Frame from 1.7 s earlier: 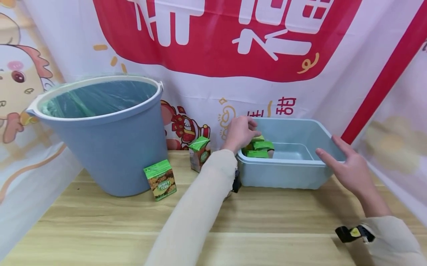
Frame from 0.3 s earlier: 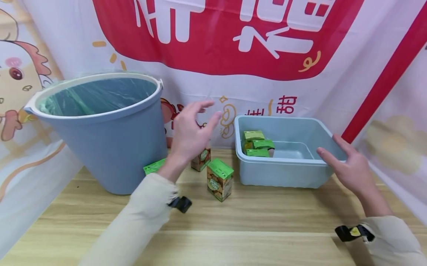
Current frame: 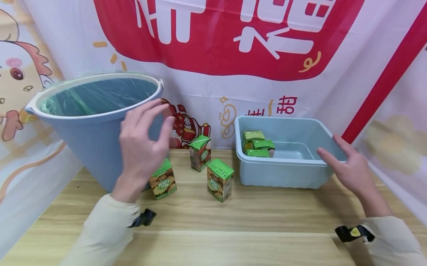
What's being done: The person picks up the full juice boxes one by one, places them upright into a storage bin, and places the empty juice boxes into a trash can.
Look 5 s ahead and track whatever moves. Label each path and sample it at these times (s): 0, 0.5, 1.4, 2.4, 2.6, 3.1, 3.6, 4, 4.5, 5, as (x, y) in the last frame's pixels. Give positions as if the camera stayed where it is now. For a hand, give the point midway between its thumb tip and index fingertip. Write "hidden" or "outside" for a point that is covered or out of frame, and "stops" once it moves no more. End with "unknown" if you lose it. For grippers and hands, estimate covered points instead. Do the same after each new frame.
green and brown juice box: (220, 180) (220, 180) (220, 180) (220, 180) (220, 180) (218, 179) (218, 180) (218, 181) (215, 179) (210, 167)
left hand: (168, 111) (112, 112) (90, 111) (92, 112) stops
right hand: (324, 142) (324, 142) (322, 138) (240, 147) (227, 155) (214, 168) (216, 170) (215, 172) (214, 172) (212, 159)

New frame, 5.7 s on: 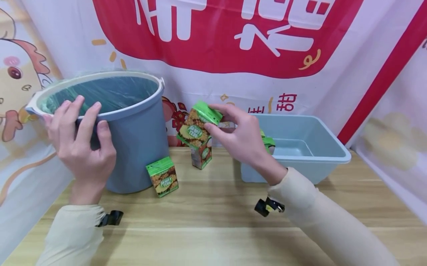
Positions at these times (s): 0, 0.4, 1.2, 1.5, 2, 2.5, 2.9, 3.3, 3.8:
green and brown juice box: (199, 126) (187, 103) (144, 65) (134, 74) (125, 92) (127, 98) (127, 98) (125, 105) hidden
right hand: (203, 116) (195, 92) (158, 55) (145, 65) (129, 84) (130, 90) stops

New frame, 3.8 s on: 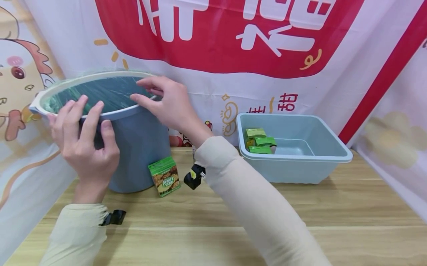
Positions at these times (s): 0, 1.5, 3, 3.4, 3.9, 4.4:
green and brown juice box: hidden (201, 151) (194, 138) (193, 131) (189, 114) (184, 82)
right hand: (134, 91) (194, 139) (191, 130) (193, 123) (196, 105) (198, 72)

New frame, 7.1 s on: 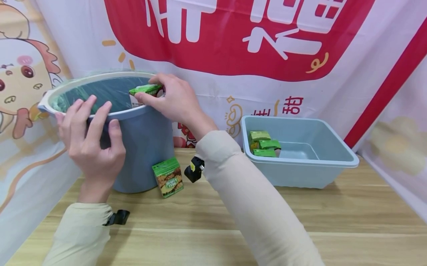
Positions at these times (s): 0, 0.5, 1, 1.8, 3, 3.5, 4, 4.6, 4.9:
green and brown juice box: (167, 177) (167, 177) (167, 177) (167, 177) (168, 178) (173, 178) (179, 166) (189, 146) (191, 129)
right hand: (141, 91) (141, 90) (142, 91) (167, 130) (161, 168) (166, 165) (177, 154) (191, 136) (197, 117)

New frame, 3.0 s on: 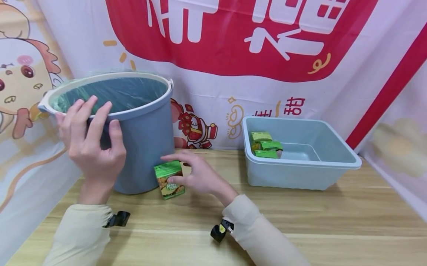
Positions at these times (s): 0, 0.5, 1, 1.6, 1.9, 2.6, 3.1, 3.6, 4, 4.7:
green and brown juice box: (169, 179) (174, 179) (181, 167) (191, 147) (193, 130) (188, 77) (147, 76) (133, 96) (136, 99) hidden
right hand: (161, 169) (167, 166) (178, 155) (192, 137) (199, 117) (202, 66) (158, 67) (133, 88) (133, 93) (132, 94)

